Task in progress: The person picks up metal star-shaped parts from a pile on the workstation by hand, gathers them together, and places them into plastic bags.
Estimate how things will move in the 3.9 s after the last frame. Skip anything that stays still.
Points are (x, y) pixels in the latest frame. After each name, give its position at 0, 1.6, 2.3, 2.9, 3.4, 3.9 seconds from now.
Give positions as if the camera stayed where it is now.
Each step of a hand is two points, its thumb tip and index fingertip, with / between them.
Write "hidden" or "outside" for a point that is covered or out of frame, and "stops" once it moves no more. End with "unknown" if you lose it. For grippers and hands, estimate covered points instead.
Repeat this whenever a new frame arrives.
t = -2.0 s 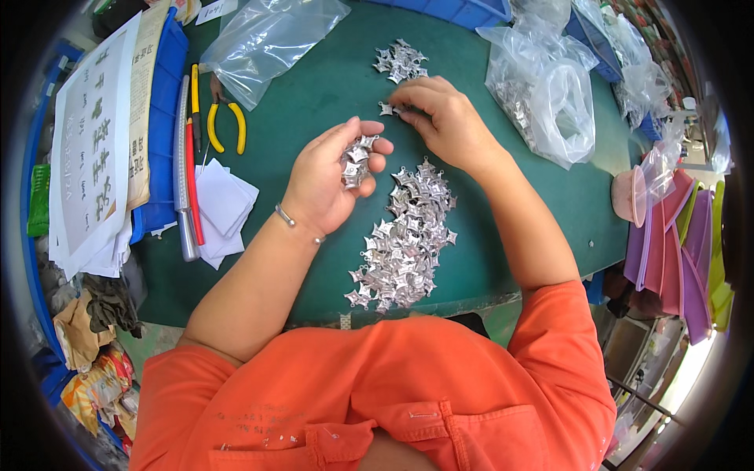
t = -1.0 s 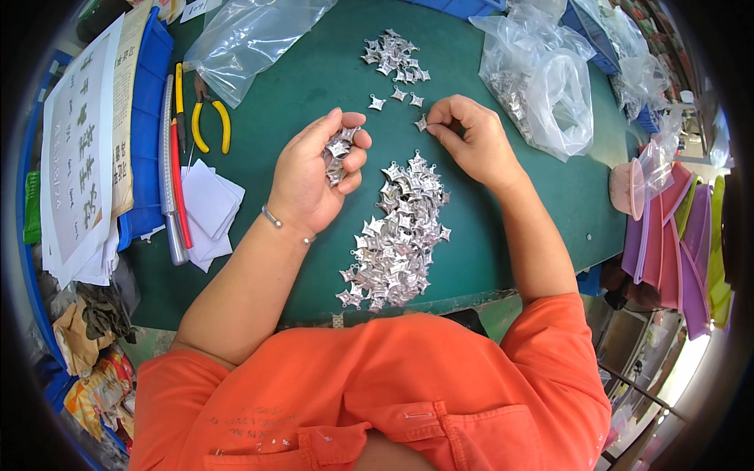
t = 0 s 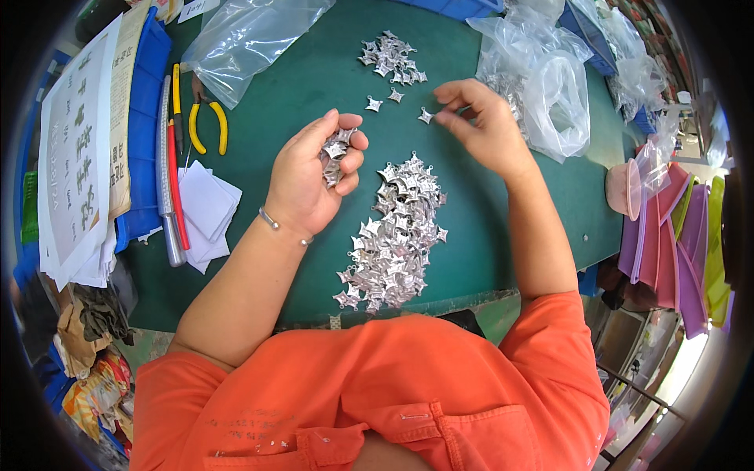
right hand: (451, 114)/(443, 98) (456, 109)/(452, 88) (394, 108)/(393, 97) (418, 109)/(400, 94) (427, 102)/(415, 83) (408, 101)/(400, 92)

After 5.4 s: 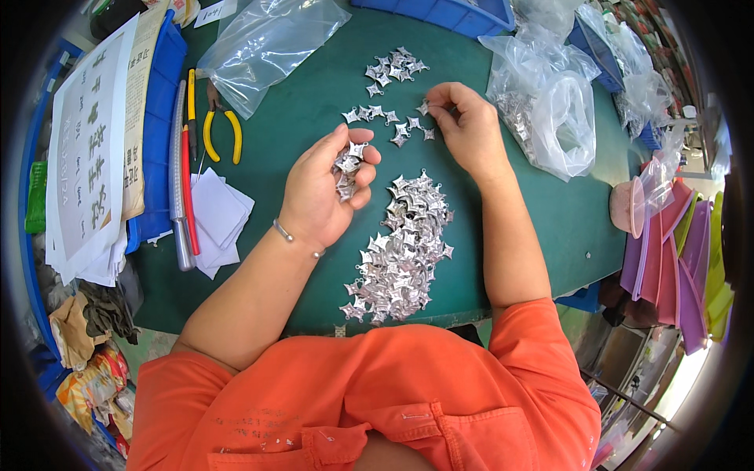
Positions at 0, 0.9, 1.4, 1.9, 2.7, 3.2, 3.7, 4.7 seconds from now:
silver metal star: (429, 134) (428, 131) (423, 138) (424, 156) hidden hidden hidden hidden
right hand: (438, 108)/(433, 93) (436, 139)/(432, 125) (438, 141)/(431, 127) (435, 163)/(434, 156) (437, 136)/(430, 112) (403, 151)/(397, 130) (447, 144)/(448, 133) (423, 137)/(416, 122)

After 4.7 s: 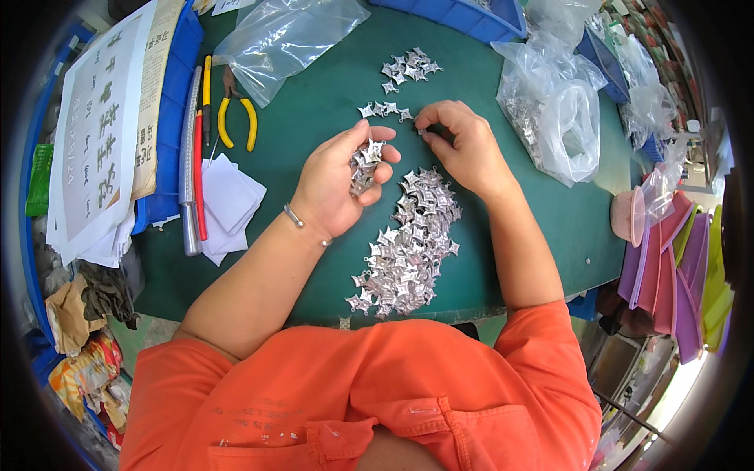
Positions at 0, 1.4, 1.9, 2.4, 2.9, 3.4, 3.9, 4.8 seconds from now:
silver metal star: (390, 107) (390, 107) (390, 107) (402, 109) (407, 116) (428, 109) (429, 129) hidden
right hand: (432, 135)/(426, 120) (433, 124)/(423, 111) (425, 135)/(421, 124) (407, 118)/(408, 105) (418, 120)/(417, 108) (438, 113)/(437, 97) (433, 128)/(433, 121) (397, 118)/(395, 112)

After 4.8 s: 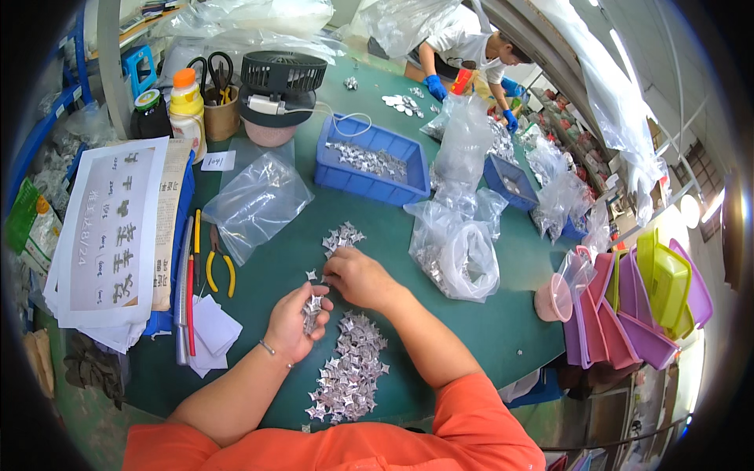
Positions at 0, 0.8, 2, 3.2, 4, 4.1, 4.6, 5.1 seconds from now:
handful of metal stars: (311, 313) (299, 307) stops
silver metal star: (325, 279) (344, 281) hidden hidden hidden hidden hidden hidden
left hand: (304, 282)/(323, 290) (288, 277)/(308, 281) stops
right hand: (333, 279)/(332, 274) (350, 286)/(347, 276) (323, 282)/(315, 274) (362, 276)/(353, 266) (365, 279)/(364, 270) (360, 277)/(360, 267) (348, 282)/(347, 273) (378, 269)/(375, 262)

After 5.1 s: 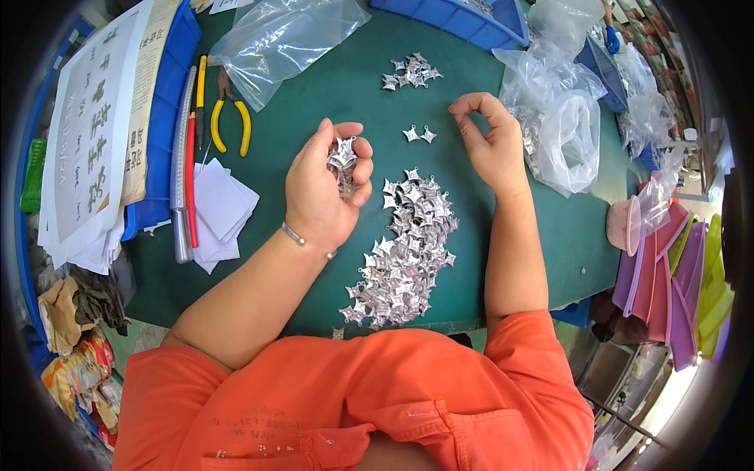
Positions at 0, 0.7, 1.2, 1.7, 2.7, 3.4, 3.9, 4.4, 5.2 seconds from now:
silver metal star: hidden hidden hidden (405, 129) (420, 139) hidden hidden hidden hidden
right hand: (458, 121)/(456, 111) (435, 153)/(434, 138) (419, 119)/(395, 101) (428, 123)/(421, 104) (434, 141)/(432, 127) (417, 125)/(417, 116) (444, 122)/(437, 115) (416, 138)/(413, 125) (427, 107)/(426, 96)

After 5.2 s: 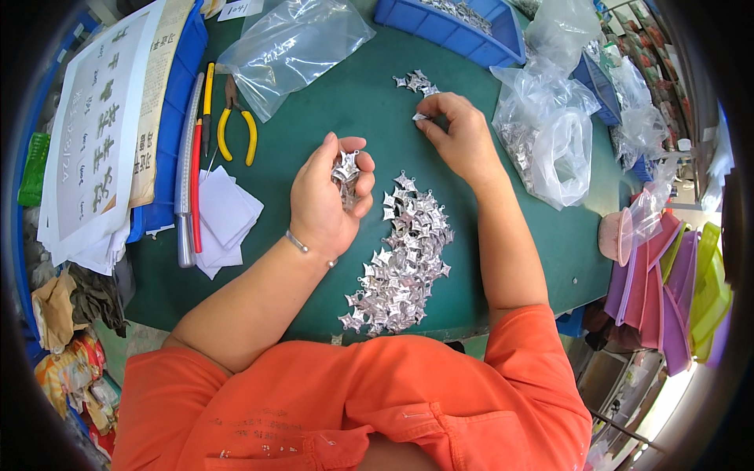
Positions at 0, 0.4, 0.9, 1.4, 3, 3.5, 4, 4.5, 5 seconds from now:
silver metal star: (419, 117) (427, 123) (424, 148) (430, 152) hidden hidden hidden hidden hidden
silver metal star: hidden hidden hidden hidden (419, 155) (414, 165) (422, 184) hidden hidden
right hand: (426, 123)/(425, 112) (436, 127)/(430, 119) (441, 151)/(435, 141) (448, 153)/(445, 144) (423, 162)/(425, 151) (427, 162)/(426, 147) (432, 181)/(432, 173) (442, 155)/(443, 140) (439, 149)/(439, 137)

